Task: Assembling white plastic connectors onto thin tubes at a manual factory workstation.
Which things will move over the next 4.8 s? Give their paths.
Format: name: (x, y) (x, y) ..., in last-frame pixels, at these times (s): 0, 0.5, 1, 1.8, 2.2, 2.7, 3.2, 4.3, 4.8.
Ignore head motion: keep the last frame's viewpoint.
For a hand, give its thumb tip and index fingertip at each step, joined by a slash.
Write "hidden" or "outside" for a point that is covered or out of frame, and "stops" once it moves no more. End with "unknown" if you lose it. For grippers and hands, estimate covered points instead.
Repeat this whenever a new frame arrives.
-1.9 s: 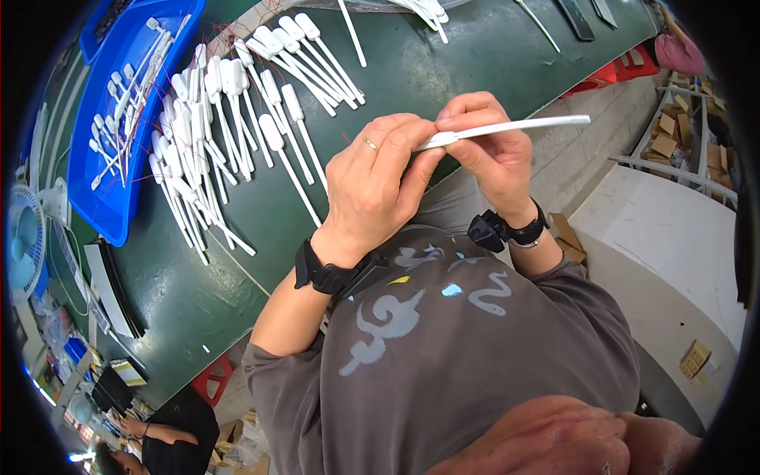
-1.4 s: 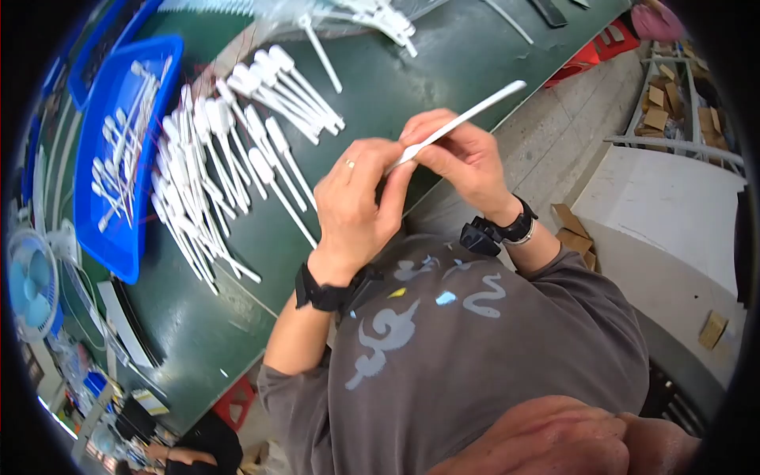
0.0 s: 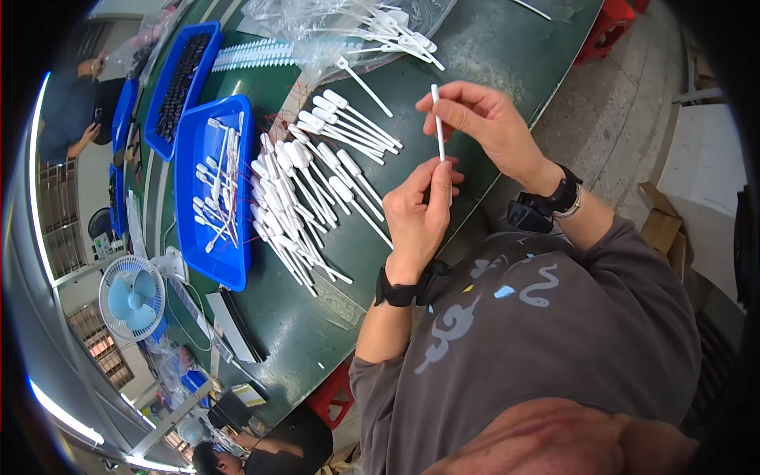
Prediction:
white plastic stick with wired head: (442, 142) (456, 140) (376, 173) (279, 244) (281, 253) (274, 251) stops
white plastic stick with wired head: (359, 209) (359, 209) (359, 209) (359, 209) (359, 209) (359, 209) (309, 190) (383, 217) (400, 249)
small bunch of white wired sticks: (348, 123) (348, 123) (348, 123) (348, 123) (348, 123) (333, 123) (339, 99) (337, 130) (337, 130)
left hand: (449, 165)/(451, 161) (449, 158)/(446, 154) (364, 162)/(363, 147) (273, 229)/(265, 232) (276, 243)/(271, 245) (365, 198)/(357, 190) (344, 193)/(334, 186) (404, 211)/(390, 203) (428, 237)/(405, 230)
right hand: (438, 106)/(423, 113) (451, 87)/(433, 89) (456, 248)/(437, 234) (645, 373)/(407, 456) (415, 216)/(395, 202) (379, 146)/(363, 142) (353, 119)/(355, 108) (413, 197)/(396, 184) (420, 249)/(407, 228)

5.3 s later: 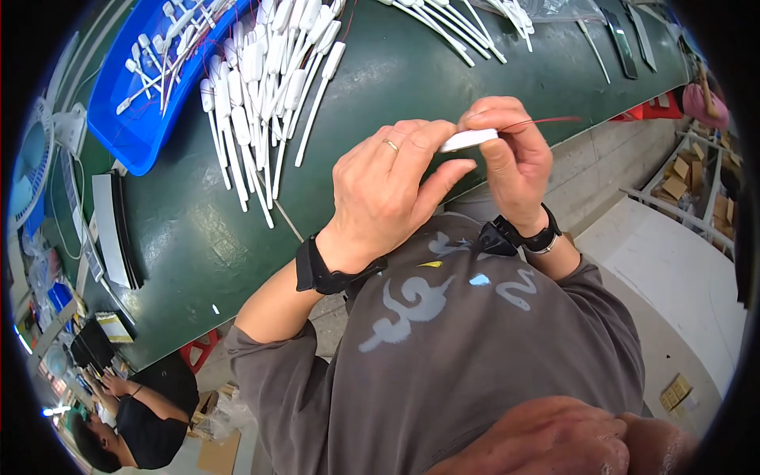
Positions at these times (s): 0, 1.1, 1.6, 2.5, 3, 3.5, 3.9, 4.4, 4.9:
white plastic stick with wired head: (442, 147) (439, 169) (471, 207) (453, 179) (457, 193) (458, 172) (479, 177) (473, 134) (466, 118)
left hand: (456, 157)/(445, 138) (459, 154)/(445, 144) (470, 196)/(468, 183) (468, 188)/(472, 166) (472, 202)/(471, 186) (468, 186)/(473, 159) (456, 193)/(462, 170) (423, 151)/(426, 122) (411, 127)/(406, 99)
right hand: (482, 147)/(468, 123) (484, 142)/(461, 122) (483, 215)/(479, 183) (475, 209)/(434, 137) (492, 228)/(431, 158) (488, 202)/(443, 117) (464, 220)/(418, 152) (438, 160)/(408, 105) (436, 139)/(410, 121)

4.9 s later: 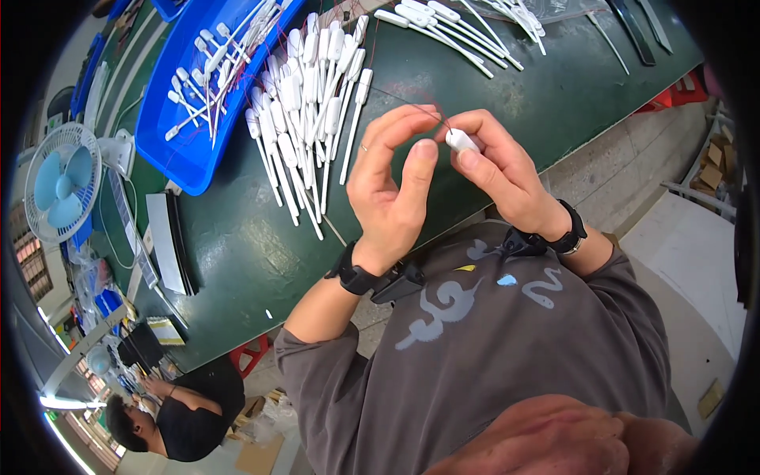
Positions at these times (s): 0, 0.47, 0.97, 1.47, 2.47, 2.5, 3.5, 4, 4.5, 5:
white plastic stick with wired head: (464, 145) (459, 156) (463, 169) (467, 126) (271, 157) (271, 160) hidden hidden hidden hidden
left hand: (437, 147)/(430, 122) (431, 137)/(430, 135) (423, 121)/(435, 119) (450, 139)/(434, 121) (265, 141)/(261, 152) (265, 141)/(261, 152) (417, 136)/(408, 123) (429, 147)/(421, 134) (438, 154)/(428, 142) (434, 147)/(432, 131)
right hand: (461, 156)/(438, 140) (465, 158)/(439, 158) (462, 138)/(427, 133) (486, 107)/(460, 96) (466, 125)/(447, 127) (466, 126)/(446, 129) (455, 125)/(435, 112) (456, 132)/(441, 117) (455, 139)/(440, 126) (457, 123)/(433, 113)

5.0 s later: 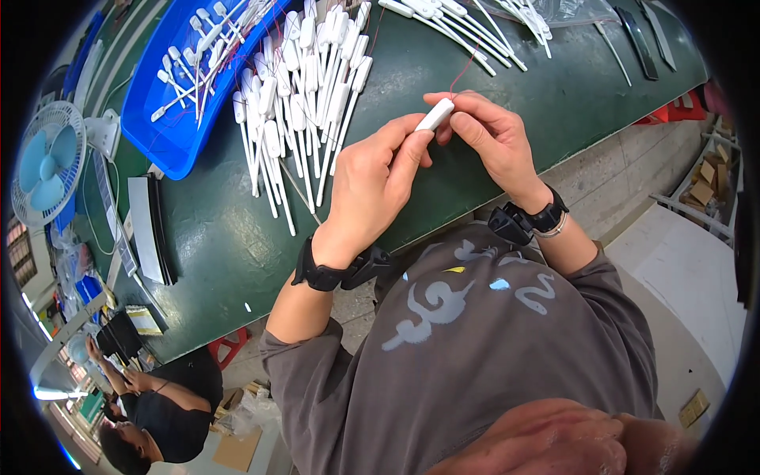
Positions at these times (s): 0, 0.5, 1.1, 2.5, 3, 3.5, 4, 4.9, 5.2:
white plastic stick with wired head: (423, 128) (431, 139) hidden (360, 111) stops
white plastic stick with wired head: (349, 112) (349, 112) (349, 112) (460, 151) (469, 167) (471, 144) (468, 130) (472, 147) (464, 144)
left hand: (429, 140)/(428, 124) (437, 148)/(433, 137) (329, 79)/(321, 74) (472, 155)/(471, 135) (483, 171)/(481, 153) (475, 152)/(471, 133) (462, 144)/(463, 125) (467, 156)/(461, 140) (471, 154)/(461, 145)
right hand: (455, 117)/(431, 106) (456, 125)/(438, 120) (434, 128)/(414, 124) (494, 153)/(484, 131) (499, 179)/(493, 153) (510, 151)/(502, 128) (483, 132)/(473, 111) (495, 141)/(474, 128) (490, 126)/(469, 118)

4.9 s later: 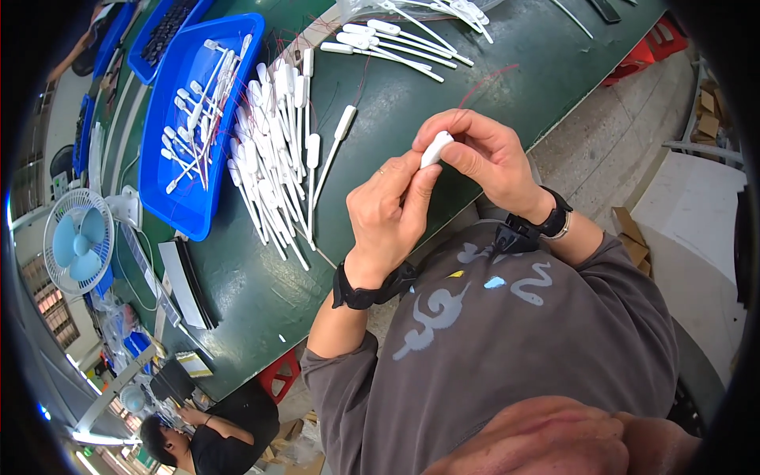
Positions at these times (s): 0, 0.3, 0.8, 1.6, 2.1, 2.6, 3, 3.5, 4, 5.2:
white plastic stick with wired head: (425, 163) (424, 160) (330, 137) hidden hidden hidden hidden hidden hidden hidden
small bunch of white wired sticks: (394, 46) (394, 46) (393, 45) (341, 120) (318, 133) (320, 156) stops
white stick with open head: hidden hidden hidden hidden hidden (180, 134) (162, 45) (466, 90) (512, 111) (550, 66)
left hand: (431, 169)/(423, 156) (436, 165)/(426, 159) (347, 132)/(328, 136) (309, 131)/(281, 111) (338, 170)/(338, 149) (187, 116)/(184, 112) (170, 97)/(165, 98) (421, 143)/(420, 123) (453, 132)/(454, 118) (267, 215)/(250, 209)
right hand: (445, 150)/(425, 143) (443, 135)/(425, 132) (448, 56)/(445, 29) (398, 148)/(384, 125) (442, 92)/(418, 63) (448, 95)/(432, 74) (454, 92)/(440, 76) (473, 76)/(439, 81) (515, 90)/(497, 91) (570, 56)/(556, 46)

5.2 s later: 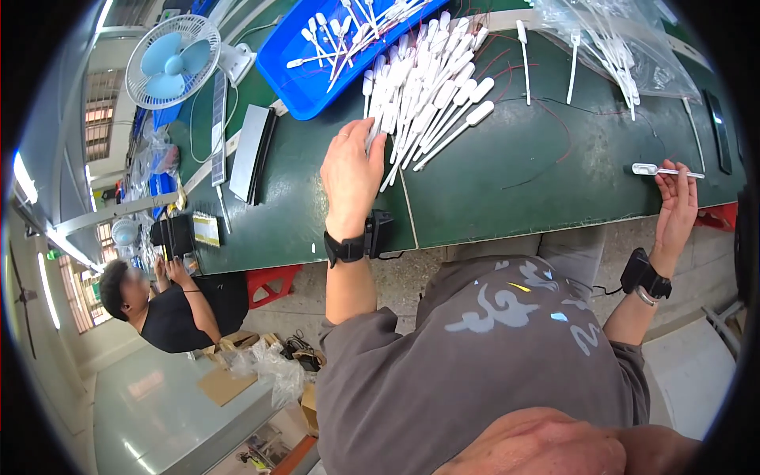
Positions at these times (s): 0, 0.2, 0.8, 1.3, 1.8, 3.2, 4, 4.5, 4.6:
white stick with open head: (663, 171) (660, 169) (656, 166) (653, 165) (651, 163) (651, 161) (647, 153) (634, 148) (628, 147)
blue plastic tray: (342, 43) (342, 43) (342, 43) (366, 5) outside stops
left hand: (377, 134)/(364, 120) (377, 134)/(366, 122) (354, 143)/(348, 140) (328, 69)/(314, 60) (394, 42)/(365, 23) (432, 67)/(422, 57) (514, 92)/(513, 64) (442, 111)/(442, 88) (462, 102)/(456, 82)
right hand: (682, 174)/(675, 159) (678, 170)/(671, 157) (674, 165)/(666, 155) (670, 162)/(662, 155) (669, 161)/(662, 154) (668, 158)/(661, 152) (661, 163)/(658, 144) (654, 150)/(645, 140) (648, 144)/(639, 134)

